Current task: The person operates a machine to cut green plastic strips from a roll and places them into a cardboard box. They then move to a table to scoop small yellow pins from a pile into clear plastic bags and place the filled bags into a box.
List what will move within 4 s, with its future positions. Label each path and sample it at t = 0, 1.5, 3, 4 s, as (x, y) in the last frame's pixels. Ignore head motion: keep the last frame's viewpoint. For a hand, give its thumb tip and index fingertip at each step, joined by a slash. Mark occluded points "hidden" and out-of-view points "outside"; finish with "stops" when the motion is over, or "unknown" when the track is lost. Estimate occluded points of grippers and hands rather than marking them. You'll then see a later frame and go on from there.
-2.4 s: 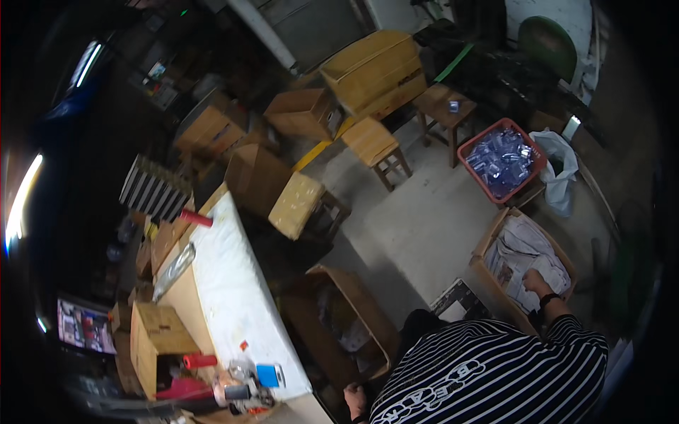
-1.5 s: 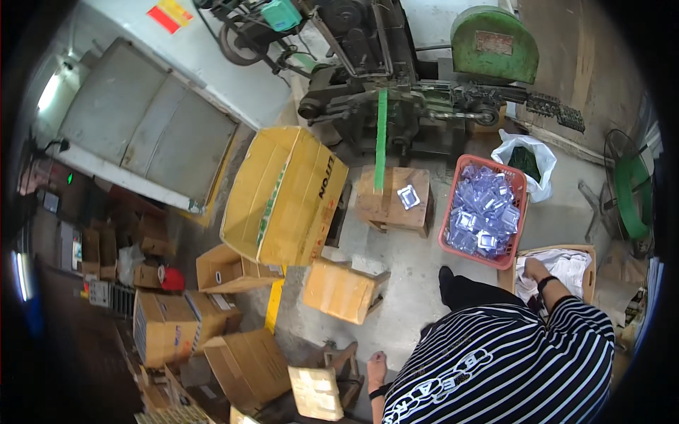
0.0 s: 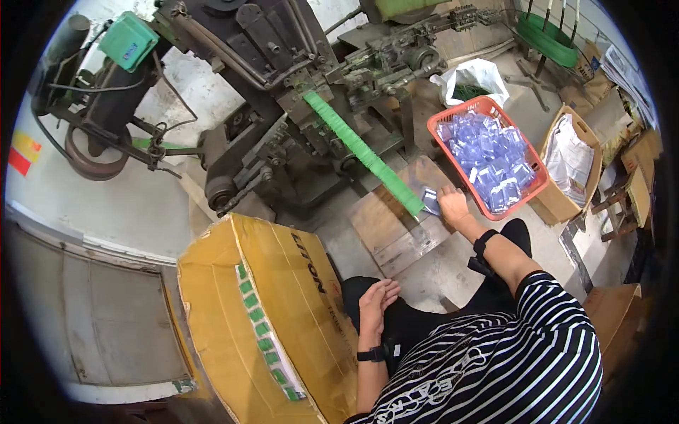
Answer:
stack of green clips: (411, 204) (409, 205) (260, 305) (291, 290)
clear plastic case: hidden (426, 233) (258, 295) (295, 287)
left hand: (382, 287)/(389, 282) (399, 218)/(416, 211) (247, 279)/(259, 281) (294, 283)/(296, 286)
right hand: (442, 201)/(442, 197) (420, 197)/(401, 185) (459, 190)/(459, 178) (455, 178)/(447, 170)

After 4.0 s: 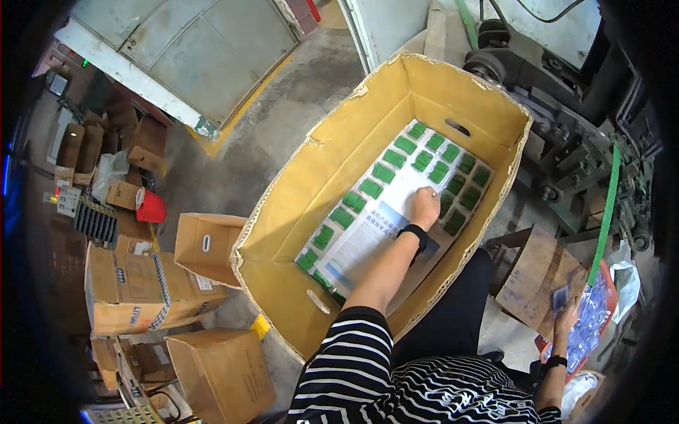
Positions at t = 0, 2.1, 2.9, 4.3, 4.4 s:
stack of green clips: hidden (571, 299) (565, 320) hidden hidden
clear plastic case: hidden (563, 306) (572, 318) hidden hidden
left hand: (439, 194)/(435, 198) (569, 276)/(573, 289) (578, 300)/(573, 314) (418, 159)/(411, 144) (458, 126)/(457, 116)
right hand: (568, 305)/(573, 295) (590, 290)/(596, 268) (585, 318)/(592, 303) (557, 302)/(558, 305) (572, 301)/(574, 302)

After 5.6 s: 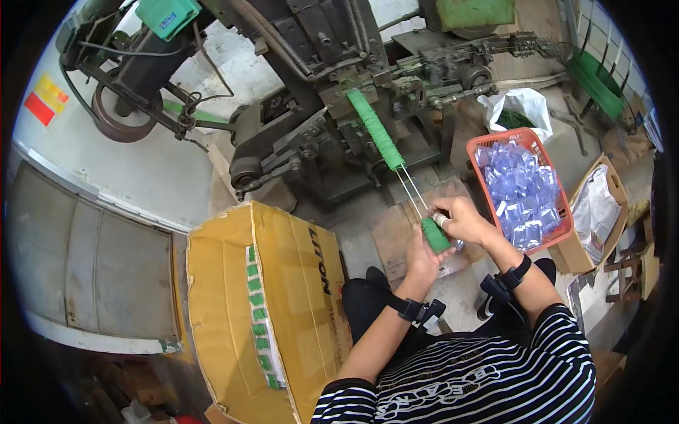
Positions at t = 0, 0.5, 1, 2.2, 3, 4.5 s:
stack of green clips: (435, 235) (450, 270) (241, 271) hidden hidden hidden
stack of green clips: hidden hidden hidden (391, 163) (434, 228) (308, 309)
clear plastic case: (441, 245) (450, 272) (239, 269) hidden hidden hidden
clear plastic case: hidden hidden hidden (443, 160) (449, 256) (317, 301)
left hand: (415, 224)/(435, 220) (443, 245)/(459, 254) (229, 256)/(235, 262) (338, 182)/(331, 160) (421, 229)/(449, 227) (309, 295)/(311, 301)
right hand: (442, 219)/(432, 214) (480, 221)/(472, 209) (469, 226)/(471, 221) (456, 171)/(456, 174) (439, 208)/(430, 201) (474, 211)/(475, 207)

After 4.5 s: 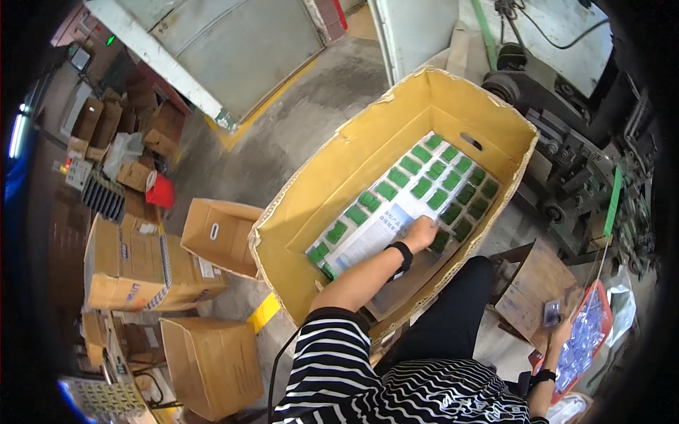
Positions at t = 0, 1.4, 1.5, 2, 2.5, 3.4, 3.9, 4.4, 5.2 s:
stack of green clips: (609, 223) (609, 223) (609, 223) (609, 223) (597, 245) (564, 320) (545, 353) (550, 257) (418, 221)
clear plastic case: hidden hidden hidden (594, 280) (544, 325) (549, 327) (541, 352) (548, 252) (418, 221)
left hand: (438, 226)/(431, 231) (483, 145)/(487, 145) (544, 144)/(547, 144) (602, 263)/(599, 258) (553, 301)/(552, 314) (568, 296)/(568, 312) (557, 336)/(552, 349) (567, 229)/(557, 241) (421, 218)/(421, 220)
right hand: (559, 319)/(560, 317) (543, 322)/(544, 323) (547, 323)/(548, 322) (600, 278)/(593, 285) (601, 248)/(600, 235) (573, 322)/(577, 315) (571, 344)/(574, 338) (555, 329)/(560, 328) (556, 322)/(558, 317)

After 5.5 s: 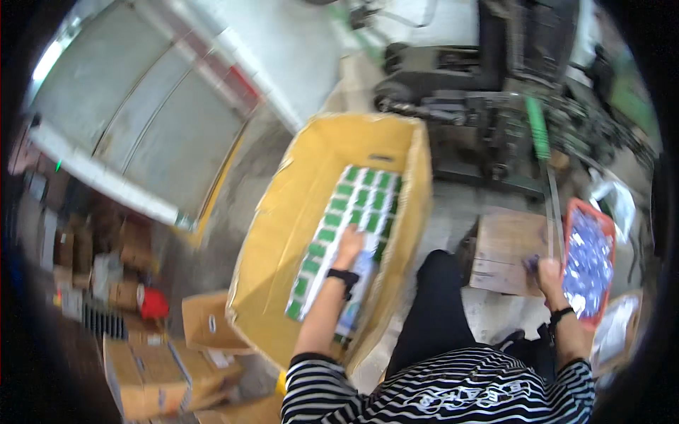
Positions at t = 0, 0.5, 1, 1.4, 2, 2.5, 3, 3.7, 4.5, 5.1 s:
stack of green clips: (541, 144) (541, 144) (538, 145) (543, 224) (543, 262) (468, 228) (357, 239) hidden hidden hidden
stack of green clips: hidden hidden hidden (535, 113) (535, 113) (535, 113) (535, 113) (535, 113) (538, 118) (546, 191)
clear plastic case: hidden (593, 196) (506, 265) (536, 279) (534, 272) (466, 225) (356, 239) hidden hidden hidden
left hand: (358, 233)/(357, 229) (548, 167)/(537, 141) (504, 239)/(511, 251) (529, 251)/(541, 265) (541, 239)/(546, 249) (478, 201)/(474, 208) (358, 227)/(355, 233) (351, 151)/(355, 145) (475, 241)/(484, 248) (468, 246)/(485, 258)
right hand: (537, 266)/(539, 269) (597, 212)/(595, 215) (549, 152)/(538, 122) (552, 217)/(544, 209) (555, 262)/(555, 248) (543, 275)/(544, 272) (549, 267)/(549, 261) (572, 237)/(576, 234) (548, 138)/(539, 109) (551, 140)/(541, 122)

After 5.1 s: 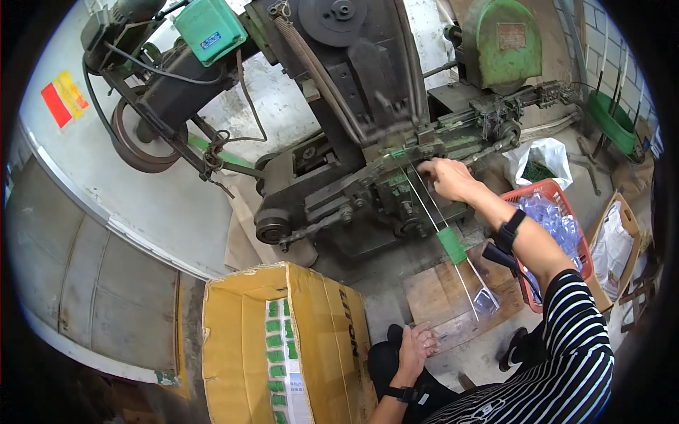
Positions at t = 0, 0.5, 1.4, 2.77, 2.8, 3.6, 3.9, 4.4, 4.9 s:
stack of green clips: (451, 245) (451, 245) (486, 301) (284, 369) (287, 369) hidden hidden hidden hidden
clear plastic case: (428, 339) (428, 345) (489, 310) (288, 365) (292, 365) hidden hidden hidden hidden
left hand: (406, 327)/(430, 326) (407, 334)/(431, 334) (466, 296)/(483, 287) (285, 354)/(286, 357) (290, 358)/(291, 359) (269, 364)/(273, 367) (365, 258)/(365, 255) (410, 189)/(399, 172) (400, 176)/(389, 158)
right hand: (440, 182)/(422, 170) (422, 171)/(405, 153) (485, 282)/(481, 276) (518, 339)/(513, 330) (517, 340)/(513, 331) (505, 350)/(502, 342) (503, 352)/(500, 347) (529, 347)/(523, 341) (521, 354)/(515, 344)

